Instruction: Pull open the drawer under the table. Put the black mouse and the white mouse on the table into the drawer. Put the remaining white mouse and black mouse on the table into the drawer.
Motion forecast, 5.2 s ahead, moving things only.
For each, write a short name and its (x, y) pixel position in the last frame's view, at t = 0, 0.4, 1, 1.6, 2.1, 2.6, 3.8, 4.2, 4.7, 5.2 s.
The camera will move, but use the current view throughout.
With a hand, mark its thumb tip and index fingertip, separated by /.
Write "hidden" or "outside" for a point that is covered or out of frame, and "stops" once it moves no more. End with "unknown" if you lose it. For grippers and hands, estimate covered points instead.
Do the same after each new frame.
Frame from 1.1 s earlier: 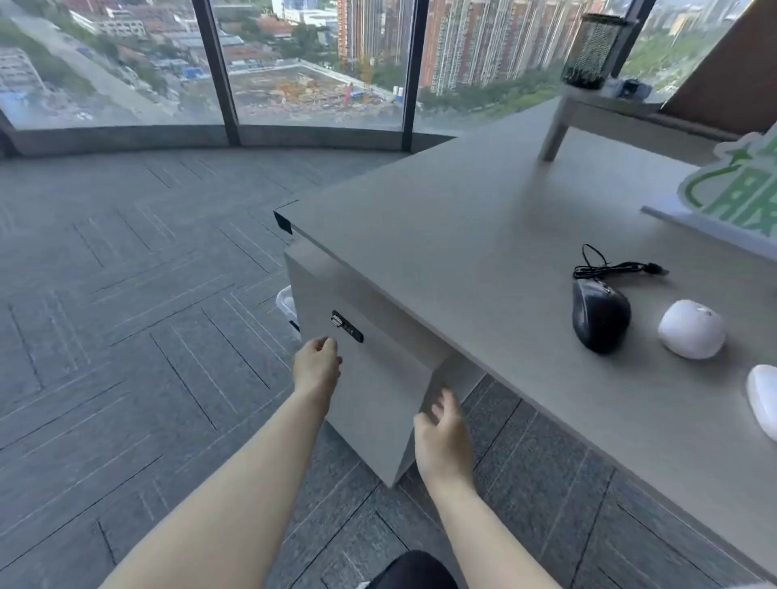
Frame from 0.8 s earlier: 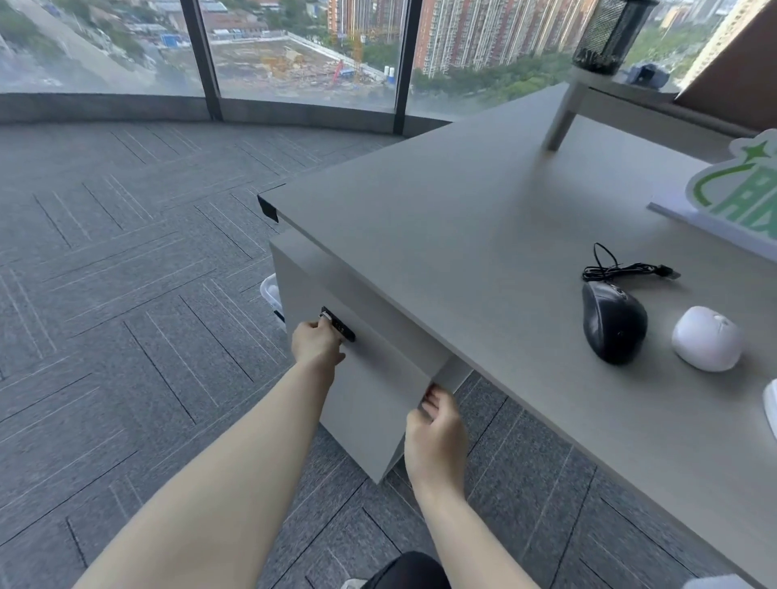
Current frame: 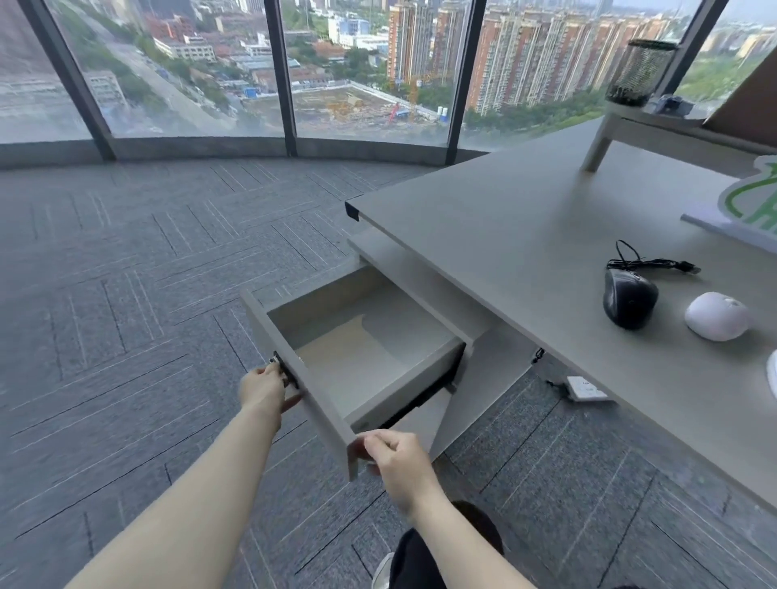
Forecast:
grey drawer: (346, 358) (323, 385) (335, 360) stops
black wired mouse: (629, 298) (629, 298) (629, 298) (635, 285) (601, 249) (361, 221) (317, 372) stops
white mouse: (716, 316) (716, 316) (716, 316) (713, 307) (663, 261) (440, 250) (389, 363) stops
white mouse: (772, 372) (772, 372) (772, 372) (772, 372) (772, 372) (772, 372) (772, 372) (772, 372) (760, 348) (377, 256)
black wired mouse: hidden hidden outside outside outside outside outside outside outside (652, 202)
left hand: (275, 367)/(282, 367) (208, 406)/(217, 406) (457, 287)/(459, 274) (663, 313)/(643, 273) (610, 264)/(605, 229) (372, 236)/(361, 198) (467, 285)/(475, 266) outside/(775, 332) outside (406, 270)/(378, 238)
right hand: (365, 438)/(346, 447) (294, 511)/(271, 514) (617, 338)/(602, 313) (708, 307)/(717, 284) (645, 274)/(661, 236) (424, 266)/(433, 224) (550, 254)/(533, 242) outside outside (662, 190)/(675, 128)

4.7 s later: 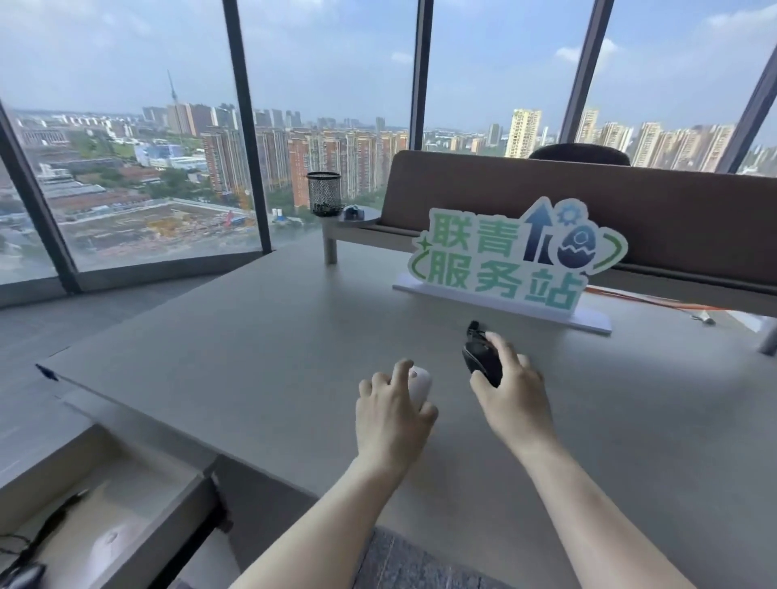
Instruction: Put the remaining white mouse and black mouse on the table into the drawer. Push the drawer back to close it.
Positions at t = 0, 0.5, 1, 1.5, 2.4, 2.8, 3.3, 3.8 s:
grey drawer: (91, 522) (91, 522) (91, 522) (91, 522) outside (51, 556) (134, 483) (165, 456)
white mouse: (415, 387) outside outside outside outside outside hidden hidden
black wired mouse: (482, 357) (162, 345) (23, 551) outside outside outside hidden hidden
left hand: (425, 404)/(410, 365) outside outside outside outside outside (114, 521)/(104, 496) (166, 489)/(151, 459)
right hand: (477, 374)/(487, 334) (126, 346)/(150, 290) outside/(26, 521) outside/(40, 577) outside outside (152, 538)/(219, 483) (201, 488)/(225, 475)

